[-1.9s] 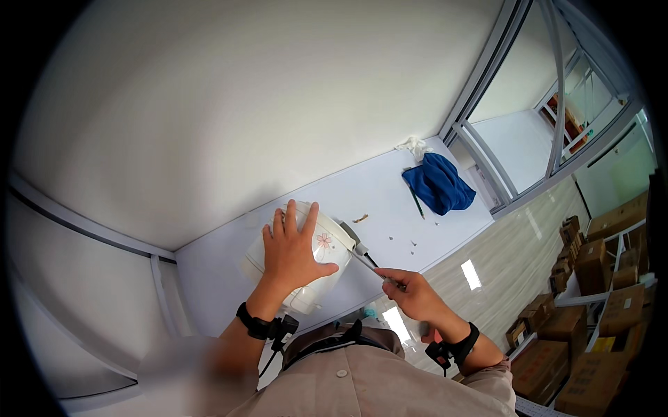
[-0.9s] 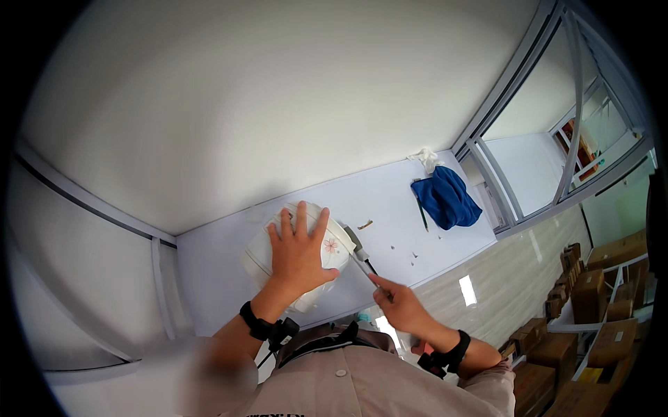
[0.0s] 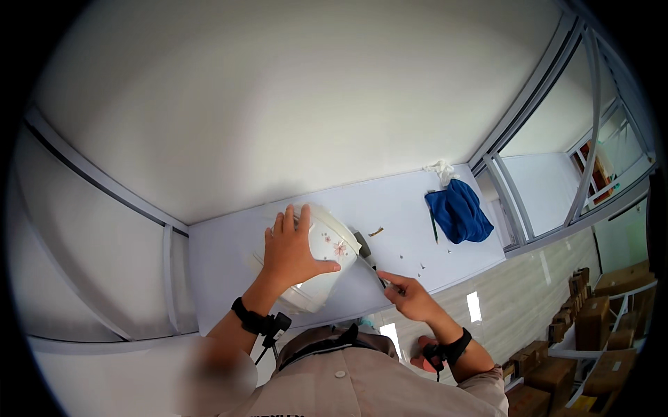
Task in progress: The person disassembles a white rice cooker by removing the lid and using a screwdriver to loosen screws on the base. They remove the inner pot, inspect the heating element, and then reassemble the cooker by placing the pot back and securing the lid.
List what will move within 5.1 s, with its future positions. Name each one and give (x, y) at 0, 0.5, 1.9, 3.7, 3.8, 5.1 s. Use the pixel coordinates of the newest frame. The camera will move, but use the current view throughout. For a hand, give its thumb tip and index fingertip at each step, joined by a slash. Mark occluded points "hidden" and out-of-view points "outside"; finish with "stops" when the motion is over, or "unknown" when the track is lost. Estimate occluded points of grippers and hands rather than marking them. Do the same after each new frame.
screwdriver with silver shaft: (381, 279) (371, 292) (374, 289) (388, 264) (388, 264) (374, 273)
right hand: (385, 292)/(378, 273) (364, 302)/(367, 280) (369, 297)/(370, 279) (394, 270)/(382, 261) (394, 270)/(383, 260) (369, 293)/(372, 266)

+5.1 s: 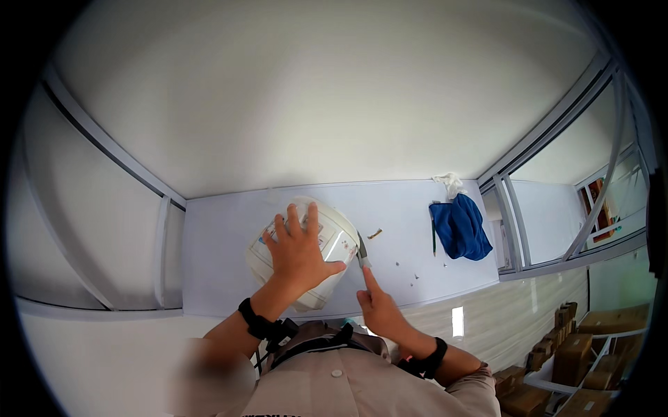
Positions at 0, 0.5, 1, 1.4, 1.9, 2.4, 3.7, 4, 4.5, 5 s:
screwdriver with silver shaft: (367, 275) (382, 269) (381, 270) (364, 273) (381, 267) (386, 261) (381, 273) (373, 278) (371, 275) (380, 273)
left hand: (336, 267)/(308, 207) (338, 268)/(311, 208) (338, 269)/(316, 209) (340, 266)/(316, 208) (340, 267)/(317, 208) (337, 272)/(324, 212) (337, 263)/(317, 202) stops
right hand: (360, 295)/(367, 268) (382, 281)/(378, 262) (378, 276)/(375, 259) (353, 289)/(364, 262) (379, 277)/(373, 259) (387, 271)/(377, 257) (384, 281)/(377, 269) (373, 288)/(371, 271) (370, 286)/(369, 264) (380, 281)/(370, 266)

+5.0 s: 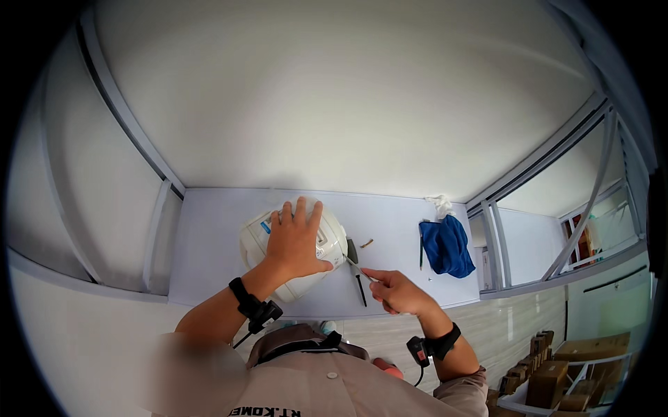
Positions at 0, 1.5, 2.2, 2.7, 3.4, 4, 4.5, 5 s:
white rice cooker: (294, 249) (304, 258) (303, 254) (304, 255) (304, 258) (304, 259) (308, 269) (301, 247)
screwdriver with silver shaft: (372, 278) (365, 250) (358, 244) (340, 233) (343, 220) (344, 227) (356, 261) (352, 253)
left hand: (326, 264)/(316, 204) (322, 295)/(342, 240) (338, 264)/(332, 227) (334, 266)/(333, 230) (339, 275)/(335, 240) (339, 280)/(335, 246) (304, 241)/(274, 208) (299, 245)/(264, 213)
right hand: (371, 286)/(362, 272) (349, 258)/(353, 252) (344, 257)/(355, 246) (339, 256)/(338, 226) (340, 241)/(341, 218) (340, 247)/(343, 225) (341, 275)/(361, 251) (332, 267)/(339, 244)

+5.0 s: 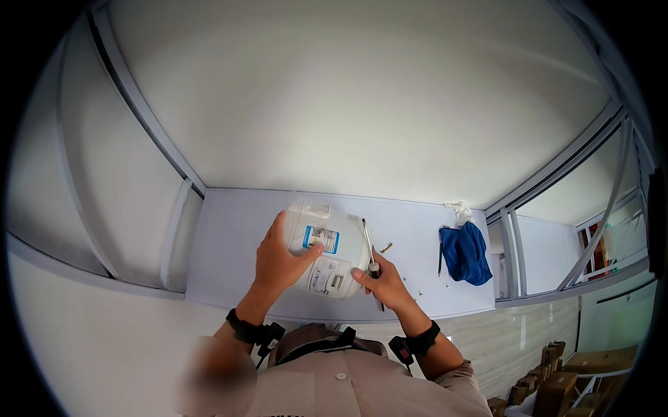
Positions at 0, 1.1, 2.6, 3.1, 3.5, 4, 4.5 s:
white rice cooker: (322, 250) (328, 243) (330, 260) stops
screwdriver with silver shaft: (372, 257) (385, 272) (388, 319) (381, 325) stops
left hand: (320, 248)/(285, 216) (364, 265)/(362, 223) (366, 295)/(375, 244) (363, 298)/(376, 251) (359, 294)/(373, 244) (361, 291)/(373, 241) (358, 289)/(360, 228)
right hand: (352, 271)/(359, 248) (379, 288)/(383, 263) (386, 333)/(385, 315) (381, 339)/(379, 322) (375, 337)/(372, 320) stops

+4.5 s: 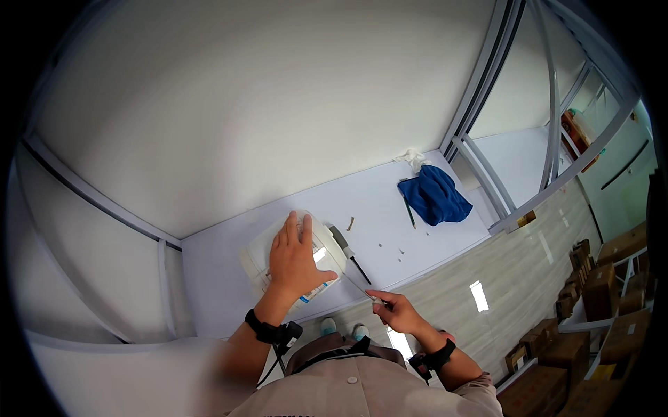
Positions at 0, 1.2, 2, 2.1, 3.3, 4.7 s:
screwdriver with silver shaft: (371, 297) (370, 292) (360, 295) (360, 296) (350, 291) (360, 287)
left hand: (332, 272)/(307, 216) (325, 270)/(304, 214) (319, 272)/(304, 215) stops
right hand: (373, 307)/(365, 291) (371, 301)/(365, 288) (360, 303)/(358, 291) (359, 304)/(357, 289) (346, 300)/(347, 284) (358, 294)/(355, 283)

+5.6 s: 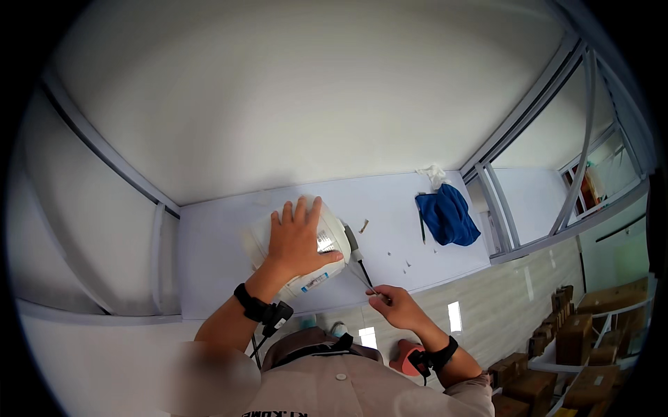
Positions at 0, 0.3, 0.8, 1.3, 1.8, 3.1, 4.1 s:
screwdriver with silver shaft: (375, 291) (381, 261) (360, 245) (351, 238) (353, 242) (363, 242) (362, 255)
left hand: (335, 258)/(317, 202) (337, 263)/(315, 206) (333, 275)/(324, 215) (330, 279)/(328, 217) (327, 283)/(329, 220) (329, 288)/(328, 225) (330, 274)/(327, 226)
right hand: (371, 298)/(370, 290) (362, 273)/(375, 271) (344, 265)/(351, 247) (341, 266)/(349, 245) (341, 267)/(353, 252) (341, 264)/(357, 257) (353, 253)/(349, 258)

